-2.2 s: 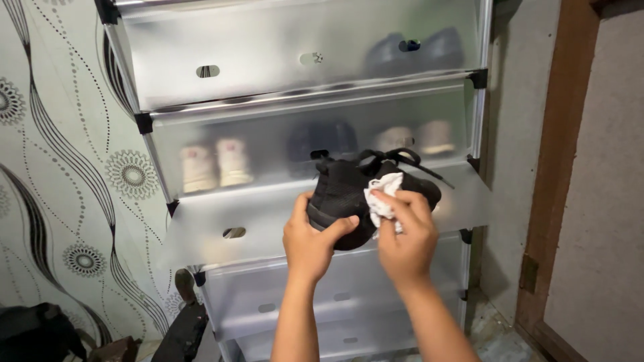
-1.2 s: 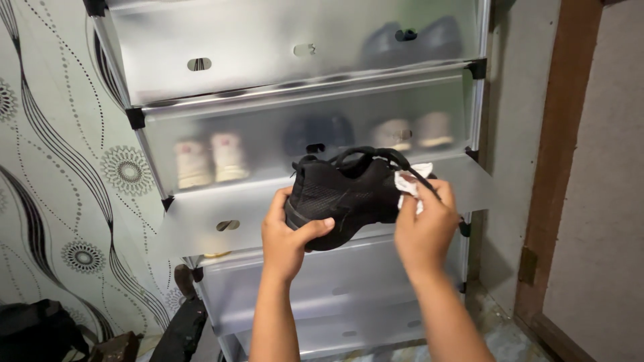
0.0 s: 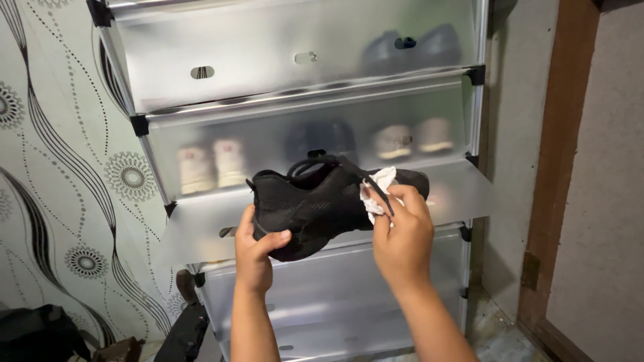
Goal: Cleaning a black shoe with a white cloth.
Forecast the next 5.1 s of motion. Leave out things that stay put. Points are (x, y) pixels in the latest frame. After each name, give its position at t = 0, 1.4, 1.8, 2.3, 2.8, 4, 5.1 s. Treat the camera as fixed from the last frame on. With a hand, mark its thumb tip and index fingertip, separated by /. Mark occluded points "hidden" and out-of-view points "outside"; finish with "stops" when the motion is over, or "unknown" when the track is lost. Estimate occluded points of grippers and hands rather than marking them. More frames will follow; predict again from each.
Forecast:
black lace-up sneaker: (332, 204) (337, 203) (334, 206) (336, 203) (335, 203) (330, 193) (361, 182)
white cloth: (377, 193) (389, 202) (381, 231) (382, 238) (401, 202) (409, 189) (311, 231)
left hand: (284, 235)/(275, 199) (290, 232)/(284, 205) (289, 235)/(281, 206) (292, 230)/(284, 200) (291, 227)/(283, 203) (281, 225)/(271, 195) (300, 211)/(304, 208)
right hand: (386, 209)/(374, 188) (375, 204)/(391, 173) (389, 205)/(386, 180) (396, 199)/(395, 178) (384, 206)/(400, 189) (408, 192)/(408, 174) (319, 245)/(312, 226)

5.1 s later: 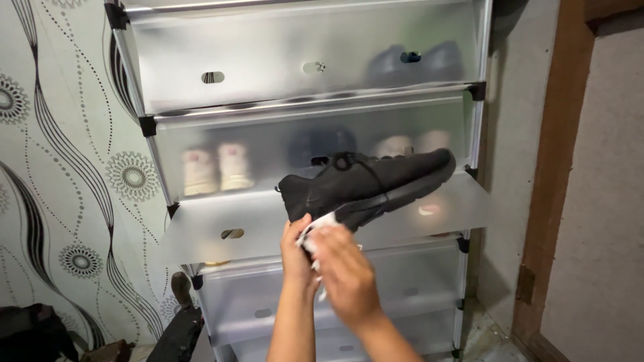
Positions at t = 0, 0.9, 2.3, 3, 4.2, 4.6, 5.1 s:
black lace-up sneaker: (364, 189) (344, 192) (373, 190) (364, 184) (351, 186) (358, 183) (358, 181)
white cloth: (316, 236) (420, 204) (422, 199) (420, 201) (364, 212) (369, 212) (337, 224)
left hand: (303, 217)/(308, 213) (285, 213)/(290, 210) (295, 210)/(316, 226) (309, 217)/(314, 202) (319, 217)/(298, 199) (330, 216)/(309, 203) (315, 212)/(303, 206)
right hand: (324, 250)/(318, 232) (425, 205)/(426, 188) (434, 193)/(436, 174) (436, 192)/(440, 172) (366, 223)/(362, 205) (373, 219)/(370, 205) (340, 240)/(332, 229)

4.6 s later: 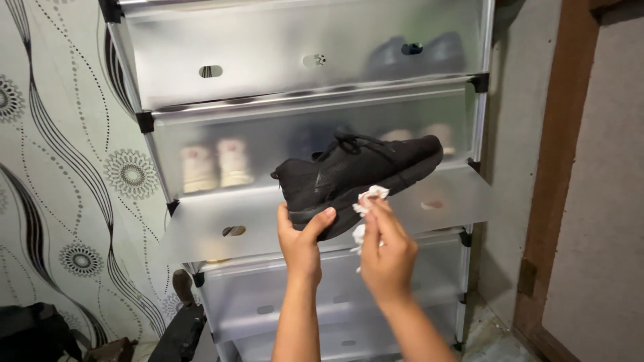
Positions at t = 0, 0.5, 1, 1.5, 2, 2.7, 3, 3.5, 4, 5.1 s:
black lace-up sneaker: (356, 178) (357, 176) (365, 185) (356, 185) (359, 187) (353, 176) (356, 176) (344, 173) (343, 169) (319, 176)
white cloth: (367, 206) (335, 219) (358, 211) (442, 198) (398, 201) (378, 214) (382, 228) (378, 234) (392, 271) (403, 253)
left hand: (329, 211)/(307, 199) (314, 207)/(302, 201) (322, 209)/(308, 197) (310, 208)/(297, 194) (315, 209)/(302, 196) (367, 215)/(312, 171) (376, 220)/(320, 170) (369, 214)/(323, 177) (389, 225)/(389, 224) (330, 198)/(317, 177)
right hand: (372, 214)/(368, 200) (338, 235)/(331, 224) (365, 226)/(358, 213) (454, 190)/(449, 180) (400, 208)/(395, 194) (388, 211)/(379, 191) (399, 204)/(384, 193) (388, 199)/(377, 190) (391, 199)/(426, 174) (423, 185)/(407, 180)

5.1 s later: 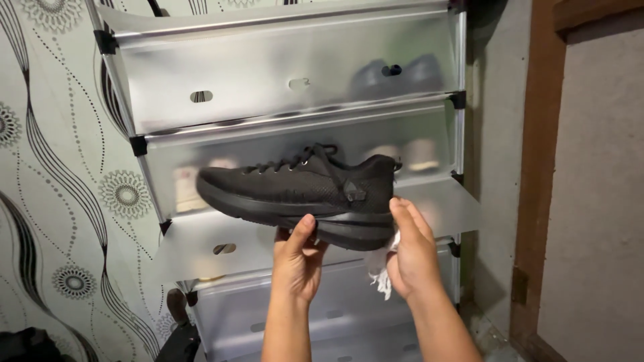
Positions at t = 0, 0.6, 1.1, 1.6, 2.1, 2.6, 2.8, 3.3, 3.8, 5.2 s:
black lace-up sneaker: (300, 196) (265, 199) (252, 201) (266, 200) (323, 226) (341, 243) (351, 247) (351, 250) (331, 236) (340, 261)
white cloth: (382, 267) (371, 224) (362, 223) (345, 227) (367, 220) (378, 211) (398, 207) (400, 191) (353, 204) (425, 210)
left hand: (310, 217)/(300, 196) (308, 218)/(267, 209) (298, 220)/(254, 212) (308, 221)/(268, 211) (313, 236)/(306, 222) (330, 264)/(327, 230) (337, 282)/(335, 235) (343, 283)/(337, 235) (333, 261)/(317, 227) (308, 272)/(326, 240)
right hand: (399, 201)/(384, 197) (370, 222)/(368, 216) (359, 234)/(357, 225) (343, 249)/(332, 235) (375, 221)/(370, 207) (388, 211)/(382, 195) (407, 205)/(401, 186) (393, 209)/(400, 183) (354, 227)/(354, 198) (445, 194)/(439, 179)

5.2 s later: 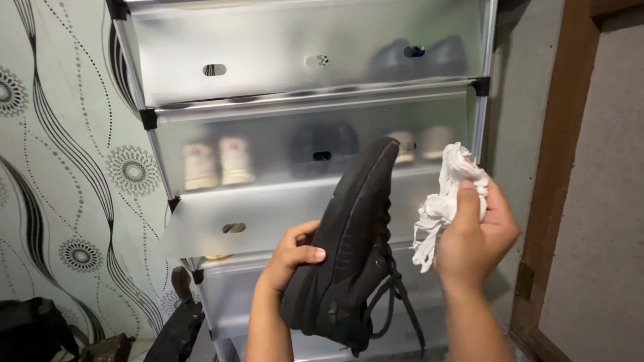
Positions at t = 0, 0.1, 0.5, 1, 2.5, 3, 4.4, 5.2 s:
black lace-up sneaker: (350, 246) (353, 249) (357, 253) (331, 225) (331, 224) (318, 208) (293, 211) (308, 207)
white cloth: (446, 199) (439, 196) (406, 183) (354, 213) (338, 219) (323, 235) (370, 205) (371, 219)
left hand: (318, 256)/(336, 224) (320, 259)/(340, 228) (327, 260)/(347, 241) (311, 220)/(317, 221) (313, 215)/(318, 215) (295, 215)/(304, 193) (272, 216)/(272, 192) (290, 215)/(293, 190)
right hand: (469, 183)/(464, 167) (460, 184)/(460, 165) (405, 199)/(415, 169) (367, 230)/(355, 211) (343, 251)/(320, 234) (319, 282)/(299, 280) (383, 202)/(376, 178) (381, 214)/(379, 193)

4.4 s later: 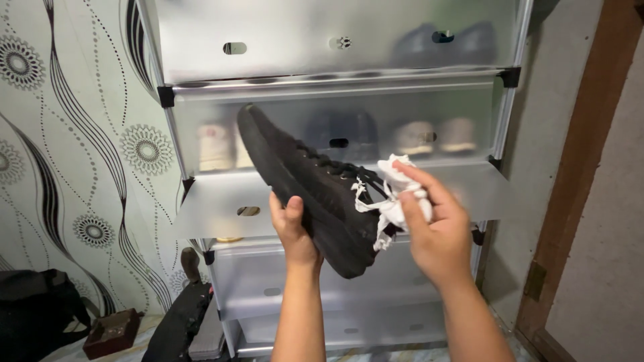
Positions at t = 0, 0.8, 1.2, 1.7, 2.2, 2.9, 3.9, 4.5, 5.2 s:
black lace-up sneaker: (312, 195) (327, 193) (334, 198) (316, 198) (301, 197) (306, 195) (295, 195) (283, 202) (287, 183)
white cloth: (393, 193) (393, 207) (388, 207) (342, 208) (336, 224) (331, 227) (335, 225) (356, 227) (347, 221)
left hand: (292, 199)/(291, 175) (309, 200)/(311, 174) (317, 199)/(322, 173) (287, 200)/(304, 174) (273, 202)/(284, 180) (278, 205)/(293, 187) (281, 195)/(279, 194) (260, 198)/(265, 193) (308, 186)/(260, 188)
right hand: (407, 191)/(401, 166) (404, 203)/(403, 182) (393, 204)/(396, 182) (351, 247)/(334, 213) (340, 252)/(329, 231) (336, 259)/(316, 233) (344, 251)/(325, 229) (360, 243)/(346, 236) (359, 247)/(341, 225)

